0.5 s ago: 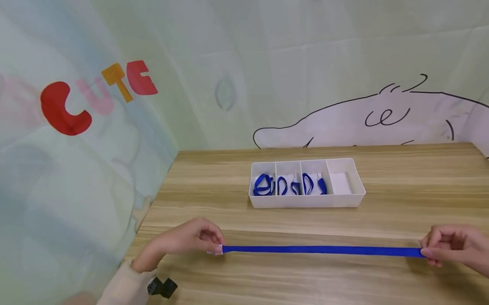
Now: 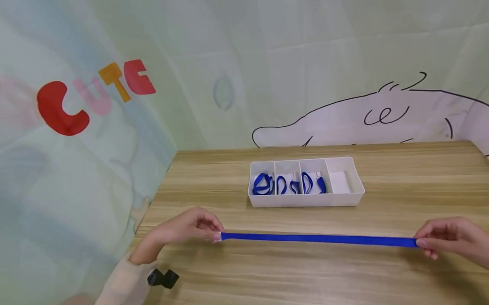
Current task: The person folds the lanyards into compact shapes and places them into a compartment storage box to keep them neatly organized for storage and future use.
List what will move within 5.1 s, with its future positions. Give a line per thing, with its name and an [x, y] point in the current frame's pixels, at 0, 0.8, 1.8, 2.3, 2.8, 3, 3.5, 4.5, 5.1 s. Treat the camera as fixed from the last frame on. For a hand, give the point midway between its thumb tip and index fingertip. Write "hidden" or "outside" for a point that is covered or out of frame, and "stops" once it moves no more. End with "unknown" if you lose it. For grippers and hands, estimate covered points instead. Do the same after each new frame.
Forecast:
blue lanyard with white clip: [319, 238] [318, 224] [315, 220] [312, 229] [306, 229] [303, 227] [301, 214] [300, 203] [297, 207]
left hand: [212, 235] [215, 221] [233, 205] [253, 201] [266, 198] [272, 198] [283, 195] [288, 190] [288, 193]
right hand: [406, 240] [402, 225] [386, 210] [362, 203] [333, 199] [320, 197] [301, 193] [291, 194] [288, 196]

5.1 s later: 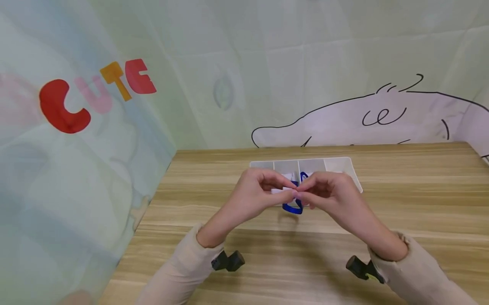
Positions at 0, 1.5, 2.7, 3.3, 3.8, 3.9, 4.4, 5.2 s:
blue lanyard with white clip: [295, 205] [292, 196] [289, 193] [289, 194] [289, 192] [289, 192] [293, 192] [294, 193]
left hand: [286, 191] [271, 175] [241, 182] [239, 184] [239, 183] [240, 183] [252, 183] [272, 188]
right hand: [286, 194] [286, 216] [327, 205] [326, 199] [324, 200] [324, 199] [319, 194] [298, 191]

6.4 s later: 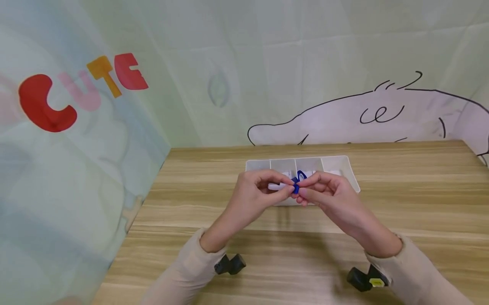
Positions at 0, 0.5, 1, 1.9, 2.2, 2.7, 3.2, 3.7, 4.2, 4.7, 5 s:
left hand: [284, 188] [285, 188] [284, 189] [278, 184] [276, 181] [272, 179] [272, 181] stops
right hand: [290, 189] [290, 190] [287, 190] [307, 186] [304, 190] [306, 185] [316, 191] [318, 191] [319, 189] [314, 185] [314, 184]

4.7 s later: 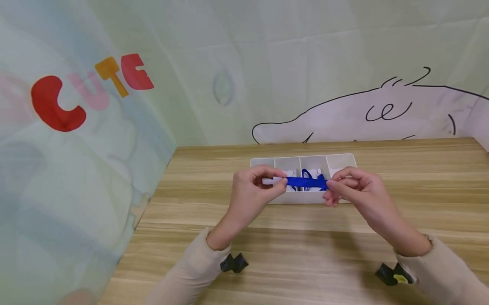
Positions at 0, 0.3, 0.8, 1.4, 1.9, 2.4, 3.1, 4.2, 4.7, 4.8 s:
blue lanyard with white clip: [306, 182] [307, 183] [307, 182] [308, 180] [307, 178] [307, 177] [307, 178] [315, 186] [318, 183] [319, 183]
left hand: [276, 180] [278, 181] [281, 181] [289, 183] [294, 182] [295, 182] [297, 185] [298, 189] [299, 184] [299, 183]
right hand: [319, 183] [318, 182] [315, 182] [303, 185] stops

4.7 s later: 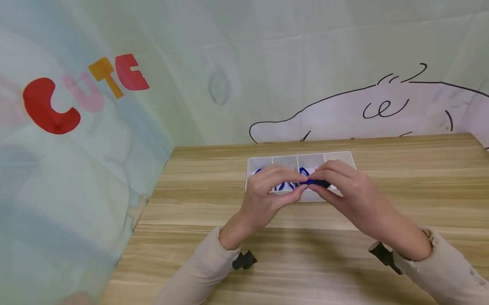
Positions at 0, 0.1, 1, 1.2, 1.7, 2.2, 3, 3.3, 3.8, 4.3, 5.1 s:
blue lanyard with white clip: [314, 182] [314, 182] [317, 179] [321, 175] [328, 167] [337, 164] [336, 169] [335, 170] [332, 170] [331, 173] [331, 176]
left hand: [295, 183] [295, 183] [284, 168] [270, 163] [244, 161] [241, 164] [240, 168] stops
right hand: [298, 185] [297, 184] [305, 182] [310, 179] [319, 171] [327, 168] [328, 173] [329, 175] stops

